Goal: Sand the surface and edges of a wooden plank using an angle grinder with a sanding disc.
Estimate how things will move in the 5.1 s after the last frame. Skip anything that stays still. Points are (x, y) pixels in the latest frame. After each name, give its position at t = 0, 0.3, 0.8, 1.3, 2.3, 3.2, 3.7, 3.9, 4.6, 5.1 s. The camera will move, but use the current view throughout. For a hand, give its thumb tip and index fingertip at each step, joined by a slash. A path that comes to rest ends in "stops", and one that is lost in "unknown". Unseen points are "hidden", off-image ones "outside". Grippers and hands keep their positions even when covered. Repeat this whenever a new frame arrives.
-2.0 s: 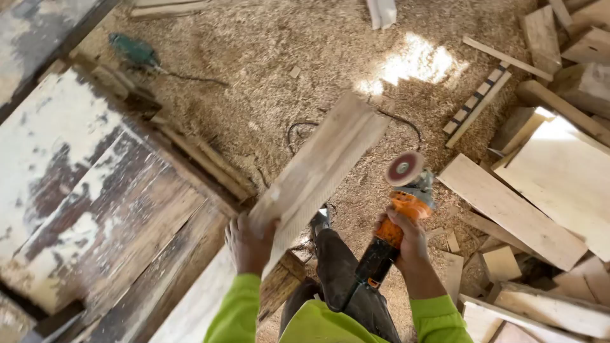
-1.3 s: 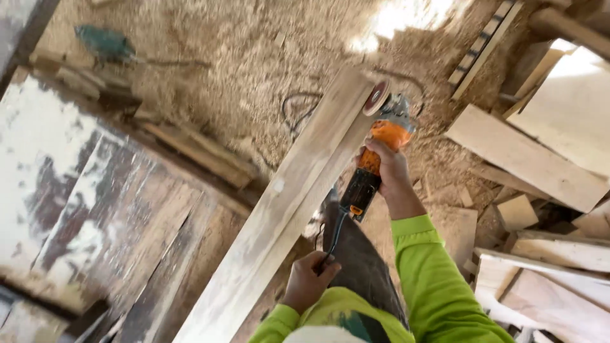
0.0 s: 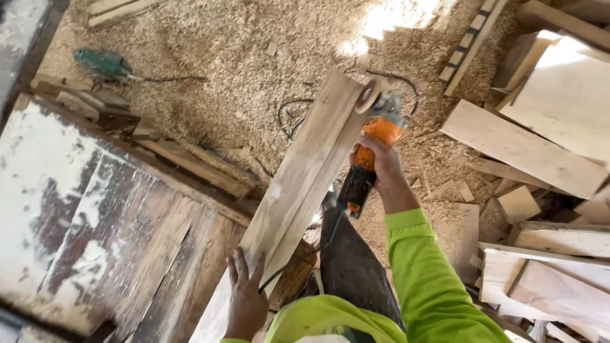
orange and black angle grinder: (376, 143) (374, 129) (331, 217) (373, 210) (349, 195) (379, 142) (316, 236) (291, 307) (349, 181) (353, 189)
long pale wooden plank: (276, 219) (275, 219) (275, 226) (280, 219) (289, 216) (288, 209) (264, 238) (267, 232) (279, 212) (288, 219)
left hand: (257, 293)/(262, 252) (266, 287)/(262, 246) (257, 319)/(263, 292) (253, 340)/(243, 322) (247, 256)/(246, 232) (243, 271)/(229, 241) outside/(201, 329) unknown
right hand: (362, 142)/(363, 142) (363, 129)/(366, 127) (319, 213)/(320, 212) (361, 207)/(364, 198) (339, 190)/(344, 186) (362, 139)/(364, 137) (303, 231)/(304, 228) (280, 301)/(280, 297) (338, 176)/(343, 171) (339, 185)/(343, 181)

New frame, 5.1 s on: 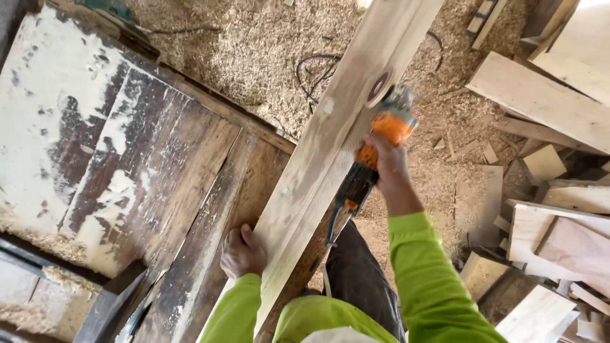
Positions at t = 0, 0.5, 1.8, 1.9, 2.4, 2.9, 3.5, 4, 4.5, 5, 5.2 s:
orange and black angle grinder: (380, 143) (330, 222) (353, 172) (346, 193) (273, 292) (282, 311) (318, 212) (268, 308) (277, 310) (311, 223) (300, 252)
long pale wooden plank: (310, 181) (295, 202) (292, 201) (289, 213) (241, 254) (245, 254) (246, 257) (233, 285) (241, 275) (246, 261) (242, 279)
left hand: (246, 226)/(245, 236) (242, 215)/(244, 220) (207, 281)/(209, 280) (209, 278)/(210, 276) (184, 268)/(199, 260) (178, 311)/(181, 307) (173, 315)/(181, 312) (173, 317)/(183, 310) (171, 313)/(184, 309) stops
right hand: (367, 139)/(369, 136) (316, 218)/(319, 213) (340, 168)/(343, 165) (332, 187)/(335, 183) (259, 292)/(264, 286) (269, 307)/(278, 290) (306, 206)/(309, 202) (253, 305)/(263, 293) (262, 307)/(274, 291) (298, 221)/(304, 212) (284, 249)/(294, 240)

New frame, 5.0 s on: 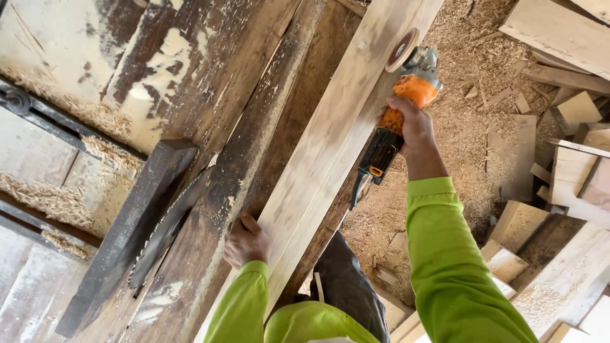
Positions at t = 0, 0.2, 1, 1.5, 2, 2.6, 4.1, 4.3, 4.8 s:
orange and black angle grinder: (402, 108) (388, 139) outside (348, 224) (374, 154) (329, 236) (314, 237) (316, 235) outside
long pale wooden plank: (316, 167) (314, 182) (305, 171) stops
left hand: (244, 211)/(249, 217) (243, 208)/(254, 218) outside/(211, 336) (350, 286)/(321, 225) (376, 210)/(352, 158) (324, 303)/(303, 241) (308, 301)/(291, 236) (309, 300)/(293, 234) outside
right hand: (393, 101)/(392, 101) (375, 134)/(379, 131) outside/(255, 338) (374, 213)/(341, 198) (399, 137)/(368, 138) (355, 223)/(334, 212) (332, 224)/(335, 206) (335, 221)/(337, 205) (274, 327)/(287, 304)

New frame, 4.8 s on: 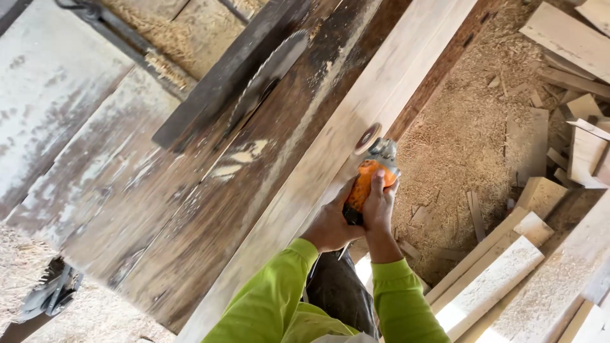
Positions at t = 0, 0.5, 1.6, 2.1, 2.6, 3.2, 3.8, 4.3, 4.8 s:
orange and black angle grinder: (368, 183) (294, 308) (366, 188) (307, 292) outside (329, 243) (265, 341) outside (262, 339)
left hand: (364, 230)/(353, 173) outside/(279, 304) (363, 241)/(350, 180) outside/(284, 288) outside (326, 303)/(309, 241) outside outside outside
right hand: (382, 170)/(383, 166) (314, 289)/(323, 275) (383, 179)/(361, 181) (322, 278)/(307, 268) (292, 339)/(281, 324) (345, 230)/(324, 225) (282, 325)/(270, 312) outside (278, 327)/(268, 308)

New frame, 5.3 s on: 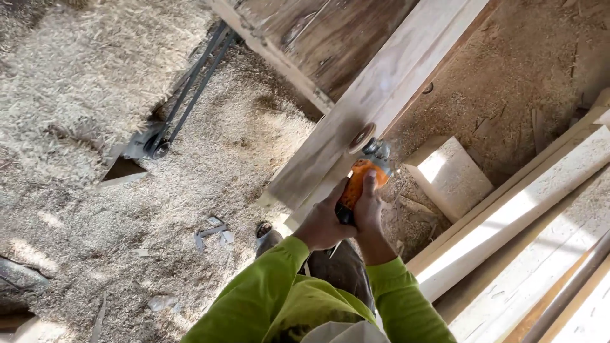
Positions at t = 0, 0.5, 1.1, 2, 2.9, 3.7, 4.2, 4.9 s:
orange and black angle grinder: (362, 181) (332, 258) (356, 223) (421, 232) (589, 86) outside outside outside
long pale wooden plank: (367, 105) (367, 105) (367, 105) (367, 105) (367, 105) outside (428, 7) (440, 45)
left hand: (354, 231)/(344, 174) (327, 314)/(315, 249) (353, 281)/(343, 217) (398, 279)/(405, 233) (592, 61)/(575, 36) outside outside outside
right hand: (376, 172)/(357, 177) (344, 248)/(325, 250) (367, 218)/(347, 225) (402, 232)/(397, 225) (589, 73)/(577, 74) outside outside outside

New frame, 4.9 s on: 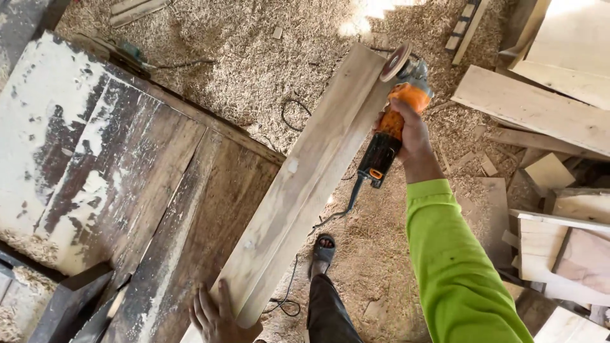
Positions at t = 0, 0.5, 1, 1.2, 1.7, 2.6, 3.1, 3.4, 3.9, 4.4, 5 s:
orange and black angle grinder: (398, 114) (392, 146) (389, 140) (369, 174) (281, 297) (330, 229) (296, 293) outside outside outside outside
long pale wooden plank: (297, 195) (303, 197) (302, 208) (296, 217) (308, 199) stops
left hand: (261, 317)/(220, 272) (266, 315)/(223, 277) (268, 315)/(227, 269) (269, 313)/(229, 265) outside/(217, 311) (328, 282)/(306, 226) outside/(271, 288) outside outside outside outside
right hand: (395, 102)/(391, 101) (385, 136)/(383, 134) (380, 127)/(382, 125) (358, 165)/(361, 163) (274, 296)/(275, 291) (327, 221)/(322, 216) (295, 279)/(294, 273) outside/(256, 342) outside outside outside

